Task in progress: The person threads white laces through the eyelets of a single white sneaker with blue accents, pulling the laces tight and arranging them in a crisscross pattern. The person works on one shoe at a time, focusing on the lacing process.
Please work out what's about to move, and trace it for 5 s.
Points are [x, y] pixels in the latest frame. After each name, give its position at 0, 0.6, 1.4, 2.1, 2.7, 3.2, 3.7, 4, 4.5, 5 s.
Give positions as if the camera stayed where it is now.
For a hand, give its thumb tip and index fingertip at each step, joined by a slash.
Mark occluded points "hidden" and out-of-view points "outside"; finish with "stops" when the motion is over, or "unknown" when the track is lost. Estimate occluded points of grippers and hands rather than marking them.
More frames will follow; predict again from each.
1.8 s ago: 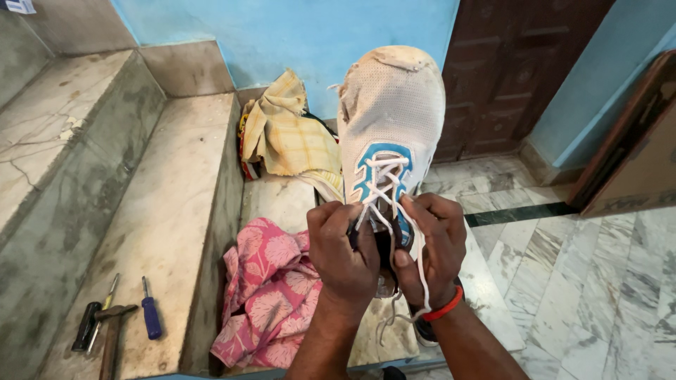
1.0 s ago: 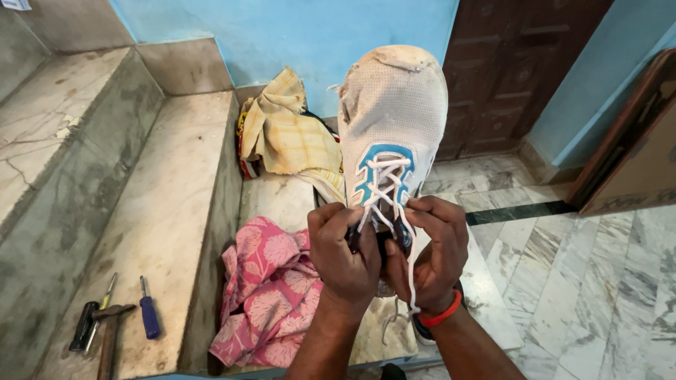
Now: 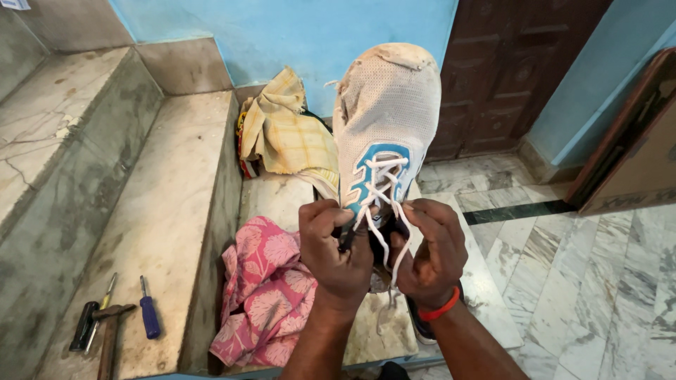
white sneaker with blue accents: [386, 152] [388, 156] [397, 155] [392, 155] [390, 157] [390, 157] [397, 153] [400, 151] [404, 151] [405, 149]
white shoelace: [380, 194] [387, 198] [399, 198] [396, 199] [397, 202] [397, 206] [402, 201] [403, 193] stops
left hand: [363, 213]/[344, 210] [376, 220]/[354, 216] [391, 223]/[367, 215] [419, 261]/[409, 256] [459, 301]/[457, 288] [436, 348]/[441, 336] [411, 302]/[413, 272] [427, 280]/[413, 255] [436, 266]/[427, 246] [407, 260]/[402, 252]
right hand: [395, 226]/[410, 206] [401, 217]/[422, 212] [419, 212]/[433, 211] [416, 216]/[433, 208] [412, 214]/[431, 210] [415, 212]/[429, 207] [419, 211]/[434, 204] [424, 213]/[439, 204] stops

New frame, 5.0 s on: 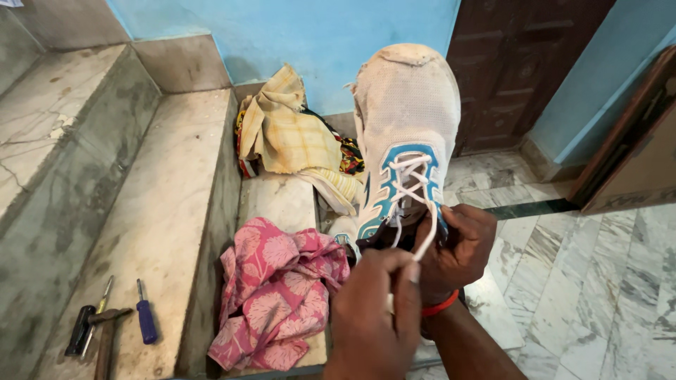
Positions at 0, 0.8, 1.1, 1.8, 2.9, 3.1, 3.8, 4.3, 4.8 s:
white sneaker with blue accents: [408, 151] [404, 150] [404, 153] [404, 154] [417, 153] [418, 153] [438, 143] [464, 135] [425, 132]
white shoelace: [410, 194] [406, 194] [404, 195] [403, 196] [413, 198] [414, 198] [423, 192] [438, 191] [419, 182]
left hand: [410, 267]/[405, 258] [411, 259]/[407, 251] [391, 256]/[378, 256] [383, 253]/[376, 241] [412, 254]/[412, 237] [396, 243]/[395, 226] [248, 246]/[254, 243] [135, 255]/[140, 243] [408, 274]/[421, 249]
right hand: [432, 215]/[447, 210] [429, 216]/[446, 208] [432, 214]/[447, 210] [429, 215]/[446, 213] [418, 223]/[435, 216] [430, 217]/[437, 221] [458, 202]/[462, 198] [478, 196]/[482, 194] [446, 194]/[455, 191]

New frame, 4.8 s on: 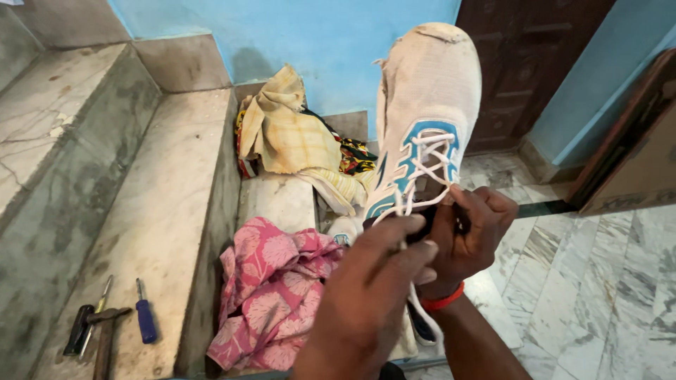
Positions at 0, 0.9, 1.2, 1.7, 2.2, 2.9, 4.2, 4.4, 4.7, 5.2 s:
white sneaker with blue accents: [427, 133] [409, 135] [412, 133] [420, 133] [414, 136] [418, 152] [408, 156] [419, 156] [430, 161] [427, 156]
white shoelace: [420, 182] [406, 184] [405, 183] [417, 180] [408, 182] [404, 185] [401, 185] [414, 182] [426, 185] [385, 239]
left hand: [409, 273]/[422, 248] [416, 255]/[416, 224] [388, 248]/[363, 212] [397, 256]/[393, 229] [377, 226]/[367, 216] [363, 219]/[358, 209] [369, 222]/[354, 233] [377, 229]/[364, 245] [379, 234]/[367, 254] [381, 238]/[371, 253]
right hand: [447, 195]/[456, 191] [421, 208]/[423, 192] [432, 202]/[426, 193] [439, 200]/[432, 192] [434, 204]/[428, 197] [386, 212]/[403, 194] [384, 214]/[389, 209] [392, 215]/[396, 212] [399, 213]/[417, 211] [400, 200]/[399, 198]

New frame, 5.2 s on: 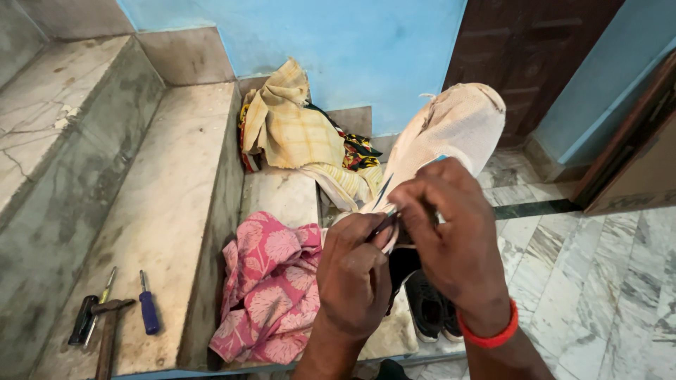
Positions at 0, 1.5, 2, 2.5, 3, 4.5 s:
white sneaker with blue accents: [435, 151] [360, 130] [362, 139] [370, 150] [388, 133] [403, 134]
white shoelace: [391, 234] [348, 175] [364, 183] [358, 199] [375, 184] [394, 178]
left hand: [386, 234]/[376, 248] [331, 207]/[315, 216] [354, 222]/[348, 203] [244, 186]/[261, 179] [330, 280]/[355, 252] [402, 265]/[392, 256]
right hand: [406, 195]/[405, 193] [370, 212]/[391, 150] [388, 202]/[396, 156] [412, 213]/[404, 156] [425, 206]/[428, 145] [428, 204]/[439, 149]

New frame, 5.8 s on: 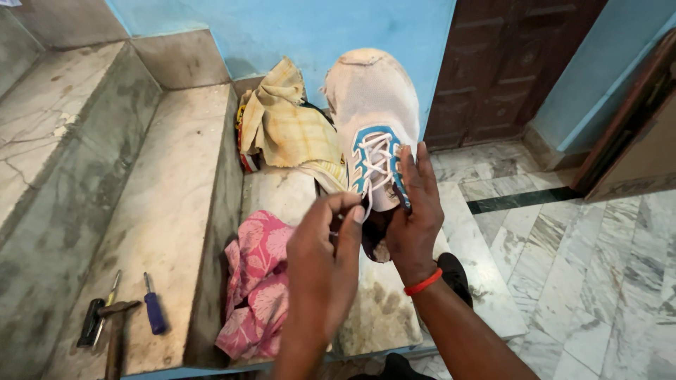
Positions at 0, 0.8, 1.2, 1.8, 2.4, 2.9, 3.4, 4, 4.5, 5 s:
white sneaker with blue accents: [375, 141] [393, 139] [390, 143] [377, 143] [362, 146] [352, 145] [346, 143] [342, 145] [343, 145] [349, 146]
white shoelace: [372, 174] [384, 182] [379, 186] [375, 209] [362, 199] [355, 196] [347, 160] [341, 163] [409, 198] [403, 196]
left hand: [361, 214]/[359, 203] [377, 336]/[360, 335] [298, 323]/[303, 315] [327, 225]/[336, 196] [360, 201]/[362, 178] [360, 207]/[367, 176] [382, 212]/[397, 168] [386, 209]/[407, 163] [380, 192]/[391, 157] [370, 188]/[362, 161]
right hand: [409, 199]/[405, 151] [426, 199]/[420, 147] [423, 200]/[415, 150] [414, 200]/[408, 152] [395, 195]/[396, 155] [398, 198]/[390, 156] [390, 194]/[392, 158] [377, 197]/[383, 167] [381, 197]/[386, 165] [387, 191]/[395, 156]

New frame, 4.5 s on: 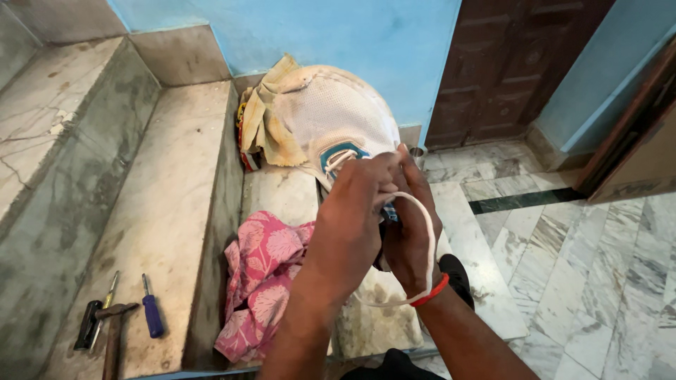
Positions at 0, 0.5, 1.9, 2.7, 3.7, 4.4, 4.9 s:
white sneaker with blue accents: [342, 145] [348, 146] [354, 141] [387, 126] [403, 120] [397, 122] [385, 129]
white shoelace: [410, 199] [404, 197] [368, 177] [387, 170] [398, 170] [391, 160] [381, 167]
left hand: [380, 193]/[392, 158] [371, 189]/[362, 162] [384, 201]/[366, 185] [383, 240]/[387, 229] [387, 236]/[381, 225] [402, 204]/[394, 175] [404, 203]/[398, 186]
right hand: [382, 197]/[387, 165] [388, 191]/[395, 156] [386, 195]/[393, 158] [419, 180]/[423, 145] [421, 179]/[435, 143] [419, 188]/[425, 149] [405, 191]/[421, 156]

